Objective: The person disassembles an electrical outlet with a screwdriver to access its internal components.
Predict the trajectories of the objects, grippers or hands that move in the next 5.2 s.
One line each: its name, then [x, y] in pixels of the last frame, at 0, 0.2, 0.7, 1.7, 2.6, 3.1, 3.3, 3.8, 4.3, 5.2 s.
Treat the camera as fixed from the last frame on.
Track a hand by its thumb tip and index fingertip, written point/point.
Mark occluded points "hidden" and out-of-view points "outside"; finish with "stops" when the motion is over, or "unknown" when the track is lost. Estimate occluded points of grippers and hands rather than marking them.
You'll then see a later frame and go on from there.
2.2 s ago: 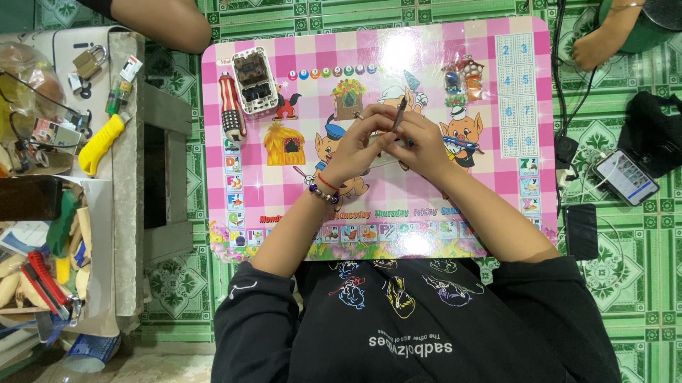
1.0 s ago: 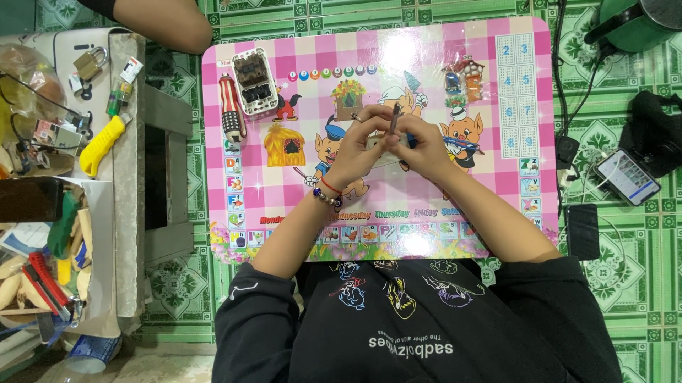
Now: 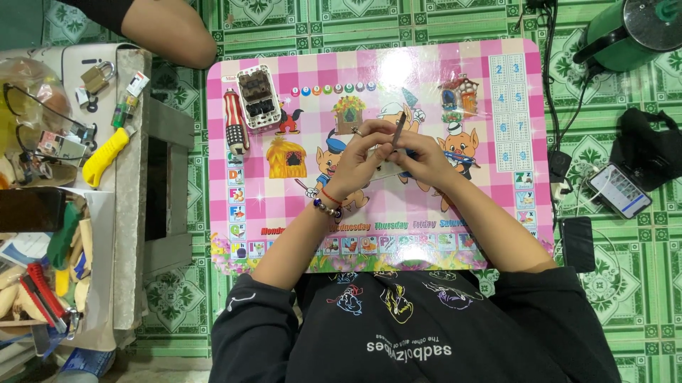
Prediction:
long metal screwdriver shaft: [397, 132] [398, 132] [401, 130] [398, 128] [403, 131] [413, 122] [426, 109] [437, 113] [447, 116] [454, 107]
left hand: [389, 144]/[401, 143] [393, 147]/[400, 143] [392, 146]/[399, 144] [393, 147]/[395, 142] [412, 230]/[416, 215] [361, 185]/[355, 147] [362, 136]/[362, 103] [392, 150]/[390, 134] [370, 136]/[373, 131] [407, 176]/[387, 140]
right hand: [389, 155]/[388, 153] [387, 160]/[389, 152] [392, 157]/[390, 153] [390, 158]/[388, 148] [389, 153]/[381, 147] [397, 147]/[385, 141] [402, 143]/[389, 131] [404, 135]/[401, 129] [406, 127]/[406, 126] [421, 114]/[420, 113]

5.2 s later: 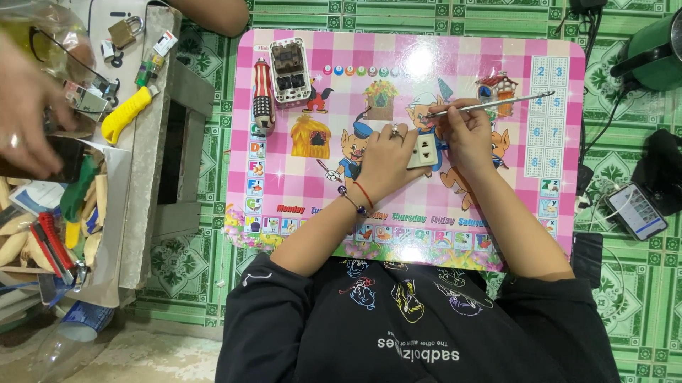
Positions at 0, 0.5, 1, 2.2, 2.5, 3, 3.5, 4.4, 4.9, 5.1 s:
long metal screwdriver shaft: [490, 104] [489, 101] [489, 102] [488, 105] [486, 105] [479, 111] [465, 118] [469, 116] [471, 113] [483, 112]
left hand: [429, 170]/[414, 130] [424, 168]/[413, 129] [428, 156]/[407, 121] [427, 164]/[429, 129] [418, 167]/[422, 132] [365, 112]/[361, 102] [392, 118]/[386, 117] [404, 122]/[399, 125] [408, 124]/[401, 128] [412, 127]/[405, 127]
right hand: [454, 107]/[453, 106] [454, 106]/[453, 105] [453, 106]/[454, 106] [455, 111]/[453, 108] [454, 110]/[451, 107] [443, 114]/[438, 110] [432, 121]/[429, 120] [438, 116]/[434, 124] [438, 116]/[436, 127] [446, 112]/[439, 123]

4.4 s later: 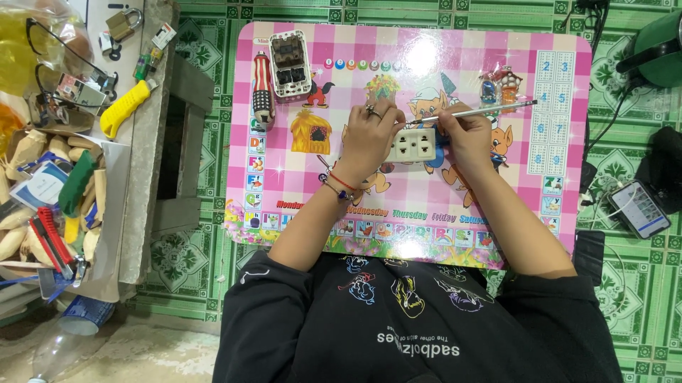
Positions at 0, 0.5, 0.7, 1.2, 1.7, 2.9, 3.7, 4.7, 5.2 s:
long metal screwdriver shaft: [472, 113] [475, 109] [487, 108] [484, 122] [466, 123] [430, 114] [438, 117] [443, 114] [436, 121]
left hand: [407, 118]/[401, 121] [410, 121]/[403, 124] [414, 124]/[407, 123] [412, 121]/[406, 115] [412, 123]/[409, 118] [428, 130]/[431, 122] [428, 132]/[433, 126] [430, 133]/[435, 122] [429, 134]/[429, 129]
right hand: [441, 113]/[436, 120] [441, 112]/[438, 123] [450, 108]/[442, 119] [441, 130]/[435, 132] [422, 131]/[427, 134] [413, 130]/[413, 126] [412, 134]/[404, 122] [418, 136]/[415, 129] [416, 137]/[414, 130]

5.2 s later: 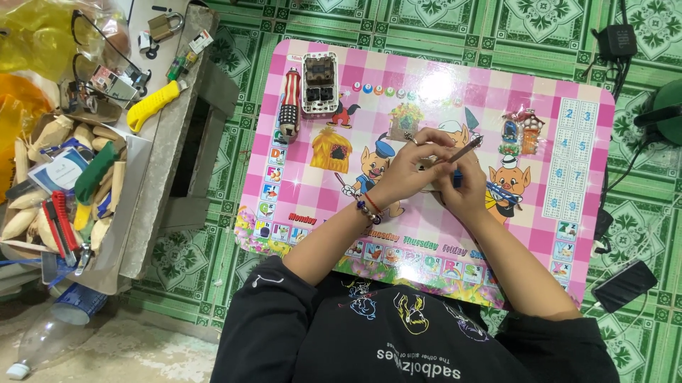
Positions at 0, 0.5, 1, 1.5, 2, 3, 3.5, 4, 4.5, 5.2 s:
long metal screwdriver shaft: [459, 154] [462, 153] [466, 159] [462, 155] [466, 154] [466, 155] [450, 151] [445, 161] [459, 169] [456, 154]
right hand: [438, 167]/[437, 161] [434, 164]/[434, 163] [434, 172]/[435, 165] [430, 169]/[433, 164] [433, 170]/[435, 159] [474, 177]/[442, 159] [434, 177]/[439, 178] [431, 183]/[435, 182] [432, 185]/[434, 179] [439, 179]/[431, 179]

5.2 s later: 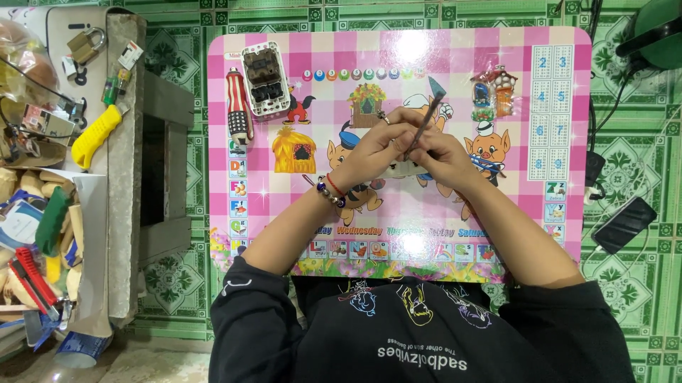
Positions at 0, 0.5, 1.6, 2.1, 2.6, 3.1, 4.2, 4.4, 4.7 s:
long metal screwdriver shaft: [424, 124] [413, 133] [415, 128] [431, 115] [428, 119] [427, 123] [420, 116] [425, 122] [449, 109]
left hand: [409, 135]/[431, 140] [417, 152]/[414, 148] [411, 137]/[427, 137] [410, 133]/[431, 127] [413, 139]/[430, 134] [411, 139]/[423, 142] [416, 146]/[425, 140] [412, 139]/[427, 135] [405, 129]/[425, 119]

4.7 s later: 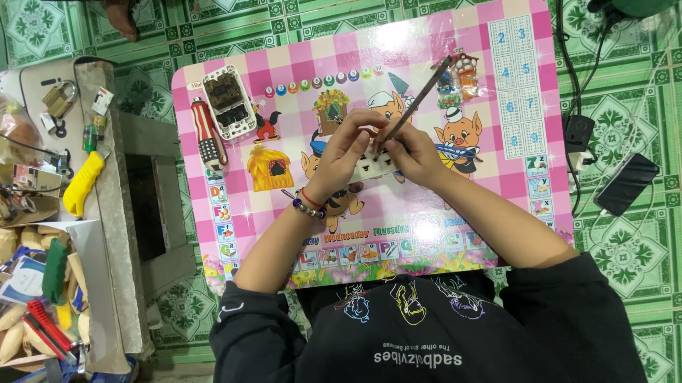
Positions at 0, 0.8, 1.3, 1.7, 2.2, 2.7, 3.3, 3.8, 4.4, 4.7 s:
long metal screwdriver shaft: [413, 105] [443, 80] [445, 80] [445, 80] [443, 79] [443, 79] [434, 75] [418, 59] [464, 74] [457, 79]
right hand: [385, 143]/[377, 143] [409, 112]/[398, 113] [409, 112]/[397, 112] [408, 112]/[396, 112] [407, 112]/[395, 113] [407, 114]/[395, 114] [407, 113]/[395, 115] [411, 112]/[399, 114] [420, 107]/[411, 106] [414, 111]/[405, 110]

